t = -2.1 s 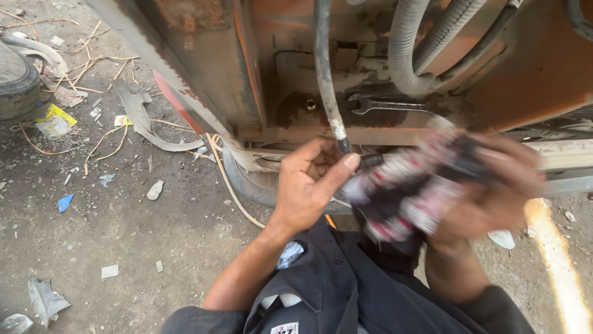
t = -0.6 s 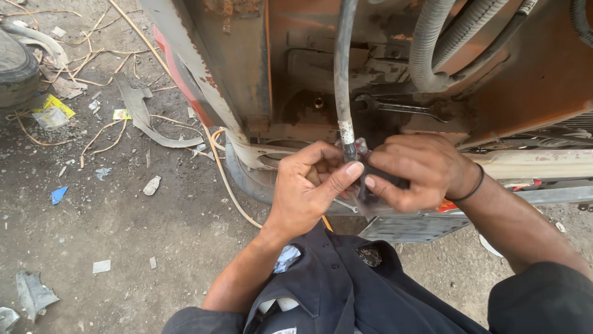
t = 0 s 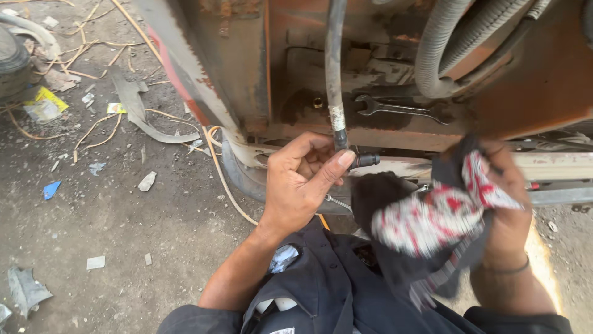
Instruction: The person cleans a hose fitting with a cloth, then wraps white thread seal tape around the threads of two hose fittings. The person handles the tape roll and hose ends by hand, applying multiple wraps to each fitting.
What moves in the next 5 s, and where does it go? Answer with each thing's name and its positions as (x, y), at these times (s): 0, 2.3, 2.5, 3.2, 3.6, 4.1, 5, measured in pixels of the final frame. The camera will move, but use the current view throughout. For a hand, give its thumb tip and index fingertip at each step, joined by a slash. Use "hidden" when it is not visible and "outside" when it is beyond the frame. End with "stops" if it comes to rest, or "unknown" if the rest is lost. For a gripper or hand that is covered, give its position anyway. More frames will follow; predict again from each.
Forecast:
red spool of white thread seal tape: hidden hidden hidden (310, 256) (288, 278) (276, 279) (296, 293)
white tape spool cover ring: hidden hidden hidden (304, 205) (304, 244) (304, 254) (220, 253)
left hand: (346, 160)/(342, 152) (347, 140)/(353, 148) (333, 182)/(321, 153) (302, 279)/(302, 247) (287, 305)/(283, 290) (280, 304)/(273, 287) (290, 316)/(288, 301)
right hand: (477, 162)/(466, 141) outside outside (321, 245)/(314, 233) (300, 267)/(294, 257) (303, 276)/(298, 259) (296, 300)/(309, 281)

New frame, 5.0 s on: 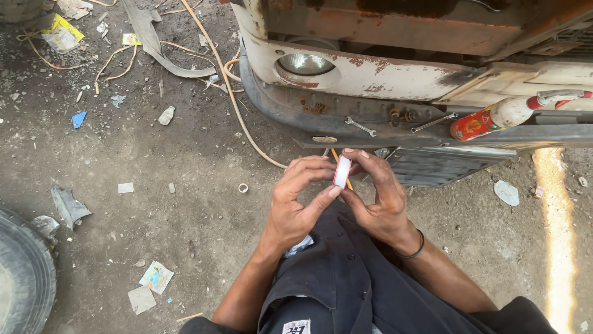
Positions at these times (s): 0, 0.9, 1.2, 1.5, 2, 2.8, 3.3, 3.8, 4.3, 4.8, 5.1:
red spool of white thread seal tape: (342, 172) (342, 166) (344, 177) (341, 181) (348, 174) (360, 149) (407, 104) (463, 30) outside outside outside
left hand: (336, 192)/(335, 177) (331, 183)/(330, 170) (334, 184)/(327, 175) (328, 181)/(332, 183) (332, 177)/(339, 174) (342, 174)/(347, 174) (364, 129)/(361, 124) outside outside outside outside
right hand: (338, 189)/(358, 152) (340, 185)/(346, 149) (346, 189)/(337, 159) (350, 183)/(338, 171) (353, 153)/(352, 150) (353, 165)/(362, 162) (393, 121)/(408, 118) (441, 49)/(460, 43) outside outside outside

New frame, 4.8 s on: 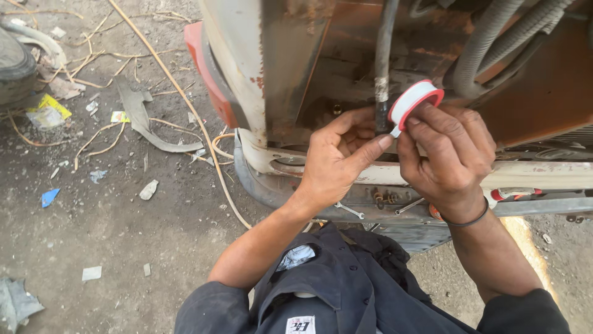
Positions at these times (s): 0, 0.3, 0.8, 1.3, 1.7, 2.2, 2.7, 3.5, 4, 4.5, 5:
grey rubber hose with black elbow fitting: (382, 72) (371, 78) (379, 80) (373, 73) (376, 69) (368, 70) (371, 85) (359, 81) (364, 78) (372, 82) (358, 85)
red spool of white thread seal tape: (415, 104) (403, 105) (390, 123) (381, 130) (381, 140) (375, 159) (402, 167) (362, 128) (373, 171) (399, 136) (385, 109)
left hand: (384, 141)/(384, 112) (381, 147)/(376, 121) (381, 157)/(375, 129) (375, 150)/(370, 126) (375, 147)/(370, 123) (372, 142)/(365, 119) (376, 155)/(368, 132) (361, 150)/(356, 130) (365, 126)/(361, 112) (372, 139)/(361, 120) (364, 145)/(355, 125)
right hand: (402, 123)/(413, 122) (403, 122)/(407, 115) (390, 148)/(401, 135) (383, 158)/(385, 142) (379, 160)/(381, 156) (378, 173)/(376, 167) (411, 184)/(399, 188) (361, 159)/(358, 145) (372, 184)/(364, 181) (413, 126)/(388, 135) (419, 102)/(379, 105)

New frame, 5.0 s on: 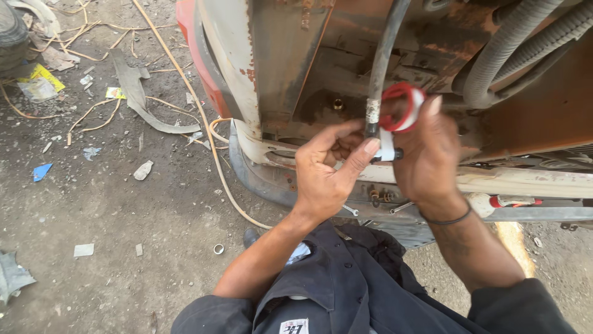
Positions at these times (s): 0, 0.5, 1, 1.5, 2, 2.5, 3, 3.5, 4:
grey rubber hose with black elbow fitting: (377, 82) (366, 69) (369, 68) (387, 77) (384, 79) (369, 75) (376, 75) (387, 76) (388, 72)
red spool of white thread seal tape: (400, 108) (369, 127) (376, 189) (421, 130) (404, 114) (366, 170) (386, 192) (410, 146) (416, 122)
left hand: (375, 146)/(367, 123) (380, 92)/(367, 110) (383, 82)/(354, 105) (395, 103)/(380, 127) (392, 111)/(380, 117) (383, 97)/(365, 101) (389, 96)/(375, 98) (393, 100)/(387, 93) (389, 105)/(388, 98)
right hand: (440, 103)/(394, 103) (366, 160)/(360, 153) (379, 202)/(366, 202) (446, 125)/(409, 133) (440, 99)/(398, 104) (366, 185)/(358, 180) (387, 208)/(375, 202) (423, 147)/(400, 145) (462, 95)/(417, 105)

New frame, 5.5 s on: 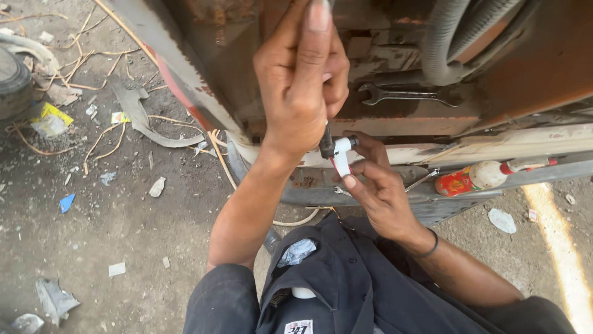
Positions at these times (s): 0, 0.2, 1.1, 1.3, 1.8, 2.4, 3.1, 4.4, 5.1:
grey rubber hose with black elbow fitting: (326, 135) (322, 148) (328, 160) (332, 155) (336, 157) (323, 12) (329, 5) (327, 10) (327, 14)
red spool of white thread seal tape: (341, 164) (344, 188) (370, 132) (374, 119) (346, 116) (352, 196) (330, 156) (331, 141) (351, 132)
left hand: (318, 18)/(344, 6) (324, 17)/(346, 28) (336, 43)/(352, 26) (323, 43)/(336, 13) (324, 54)/(338, 29) (319, 38)/(317, 7) (325, 39)/(321, 7) (323, 41)/(322, 10) (325, 46)/(324, 18)
right hand: (346, 180)/(338, 182) (350, 201)/(341, 204) (397, 112)/(366, 117) (410, 88)/(372, 104) (383, 103)/(343, 115) (356, 205)/(345, 204) (344, 161)/(329, 161) (337, 156)/(326, 147) (370, 115)/(339, 115)

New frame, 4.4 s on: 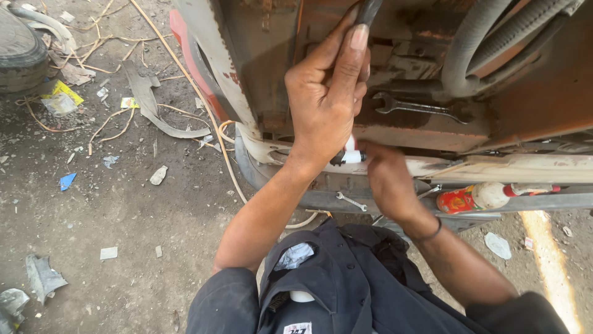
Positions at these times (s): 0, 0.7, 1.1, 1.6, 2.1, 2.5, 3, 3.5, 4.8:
grey rubber hose with black elbow fitting: (368, 13) (366, 18) (365, 16) (359, 14) (363, 15) (355, 12) (366, 14) (366, 18) (355, 11)
red spool of white thread seal tape: (349, 142) (373, 134) (356, 138) (370, 171) (356, 142) (357, 170) (379, 107) (347, 166) (353, 176)
left hand: (361, 42)/(362, 13) (361, 47)/(361, 22) (358, 44)/(358, 18) (356, 41)/(352, 16) (355, 46)/(354, 20) (352, 41)/(348, 13) (357, 48)/(360, 24) (361, 46)/(362, 21) (351, 40)/(348, 14)
right hand: (355, 156)/(344, 148) (394, 118)/(363, 116) (362, 162)/(345, 158) (375, 184)/(362, 180) (373, 142)/(345, 138) (360, 187)/(350, 183) (405, 89)/(370, 94) (354, 180)/(342, 178) (355, 188)/(347, 190)

